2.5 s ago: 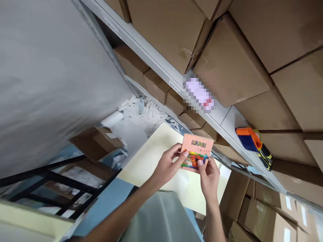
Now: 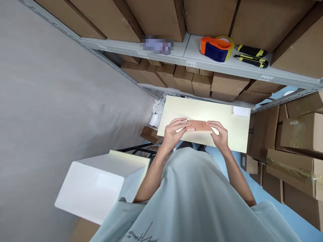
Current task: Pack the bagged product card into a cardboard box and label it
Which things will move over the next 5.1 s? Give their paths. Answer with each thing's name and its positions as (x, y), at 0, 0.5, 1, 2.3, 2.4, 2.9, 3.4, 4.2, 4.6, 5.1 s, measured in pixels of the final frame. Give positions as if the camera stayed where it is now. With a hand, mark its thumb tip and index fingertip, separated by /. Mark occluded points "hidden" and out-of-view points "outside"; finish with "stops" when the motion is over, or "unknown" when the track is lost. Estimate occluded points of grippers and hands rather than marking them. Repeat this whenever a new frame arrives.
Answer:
pink product card: (198, 126) (201, 131) (188, 127) (178, 109) (180, 111) (185, 121) (192, 127) (198, 119) (179, 116) (171, 106)
left hand: (189, 127)/(191, 126) (193, 134)/(192, 126) (169, 124)/(178, 125) (162, 122)/(167, 118) (169, 127)/(174, 121) (170, 123)/(175, 123) (179, 126)/(183, 125) (196, 130)/(198, 126) (168, 118)/(169, 114) (162, 109)/(163, 104)
right hand: (208, 127)/(205, 127) (211, 134)/(207, 132) (195, 135)/(194, 130) (165, 124)/(174, 115) (161, 126)/(171, 116) (184, 127)/(185, 125) (197, 128)/(195, 124) (196, 123)/(196, 124) (179, 116)/(182, 116) (171, 105)/(172, 105)

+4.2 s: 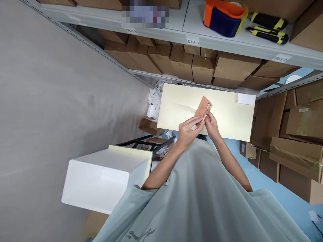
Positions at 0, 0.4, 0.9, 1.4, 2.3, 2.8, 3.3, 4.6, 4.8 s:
pink product card: (203, 109) (180, 106) (170, 94) (170, 94) (170, 94) (170, 94) (170, 94) (219, 117) (234, 123)
translucent foam wrap sheet: (194, 118) (194, 118) (194, 118) (185, 122) (212, 124) (211, 124) (204, 124) stops
left hand: (204, 122)/(205, 117) (168, 109)/(170, 105) (160, 98)/(160, 93) (157, 113)/(157, 113) (195, 118)/(195, 118) (194, 122)/(193, 117) (192, 116)/(190, 114) (214, 117)/(214, 117) (228, 123)/(228, 124)
right hand: (203, 114)/(201, 115) (181, 106)/(184, 106) (169, 93)/(171, 94) (201, 115)/(206, 116) (249, 118)/(246, 120) (245, 116)/(246, 115) (184, 107)/(183, 106) (224, 119)/(223, 119) (240, 126)/(238, 126)

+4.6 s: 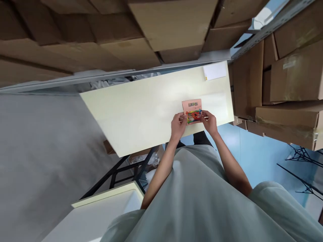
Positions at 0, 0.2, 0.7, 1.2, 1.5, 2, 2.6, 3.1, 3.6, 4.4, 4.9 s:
pink product card: (193, 111) (213, 110) (215, 106) (218, 106) (215, 106) (203, 109) stops
translucent foam wrap sheet: (174, 120) (174, 120) (174, 120) (196, 113) (203, 108) (199, 108) (199, 108) (201, 107) (204, 109) (207, 114) (207, 114)
black and yellow utility knife: hidden hidden hidden hidden hidden hidden hidden hidden outside outside (210, 67)
left hand: (186, 116)/(186, 115) (207, 113)/(208, 114) (209, 111)/(210, 111) (216, 113)/(216, 108) (217, 110)/(218, 111) (195, 111)/(197, 115) (196, 114)/(197, 110) (197, 111)/(198, 108) (197, 108)/(197, 103) outside (188, 108)/(190, 103)
right hand: (200, 114)/(198, 113) (222, 112)/(219, 111) (225, 107)/(223, 107) (228, 107)/(227, 108) (220, 112)/(220, 113) (209, 112)/(207, 109) (209, 111)/(206, 109) (210, 111)/(208, 109) (212, 105)/(210, 103) outside (215, 80)/(219, 67)

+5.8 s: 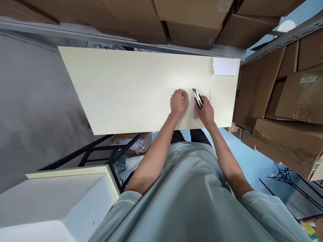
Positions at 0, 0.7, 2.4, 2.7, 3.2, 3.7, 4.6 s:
black and yellow utility knife: (198, 99) (194, 97) (195, 136) (224, 102) hidden hidden hidden
left hand: (185, 94)/(187, 94) (186, 89)/(185, 93) (186, 96)/(187, 97) (190, 75)/(196, 76) unknown
right hand: (197, 104)/(199, 97) (193, 101)/(195, 93) (197, 144)/(197, 133) (221, 110)/(230, 96) unknown

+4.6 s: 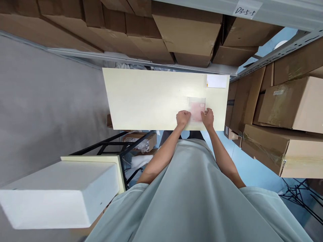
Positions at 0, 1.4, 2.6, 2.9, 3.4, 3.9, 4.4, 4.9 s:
pink product card: (197, 111) (172, 119) (100, 115) (96, 119) (104, 116) (108, 116) (106, 115) (111, 105)
translucent foam wrap sheet: (197, 110) (173, 119) (100, 115) (95, 120) (103, 115) (107, 116) (104, 112) (110, 102)
left hand: (189, 114)/(190, 115) (172, 122)/(174, 119) (81, 116)/(97, 109) (83, 118)/(83, 117) (85, 123)/(89, 108) (85, 113)/(104, 116) (71, 108)/(104, 110) (109, 125)/(108, 114)
right hand: (202, 112)/(206, 109) (182, 115)/(187, 111) (99, 120)/(113, 116) (89, 119)/(103, 116) (111, 116)/(125, 111) (108, 117)/(131, 119) (109, 111)/(119, 112) (100, 109)/(114, 107)

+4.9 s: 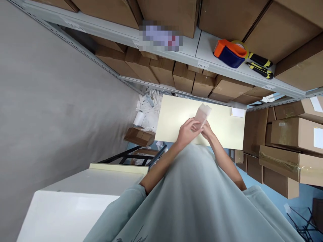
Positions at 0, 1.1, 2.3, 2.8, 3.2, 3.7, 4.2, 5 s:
pink product card: (201, 118) (168, 106) stops
translucent foam wrap sheet: (202, 116) (168, 106) stops
left hand: (201, 129)/(199, 123) (161, 111)/(164, 107) (149, 130)/(150, 125) outside/(120, 241) outside outside outside outside
right hand: (196, 120)/(194, 120) (172, 108)/(172, 108) (172, 122)/(172, 119) (132, 197)/(129, 193) outside outside outside outside

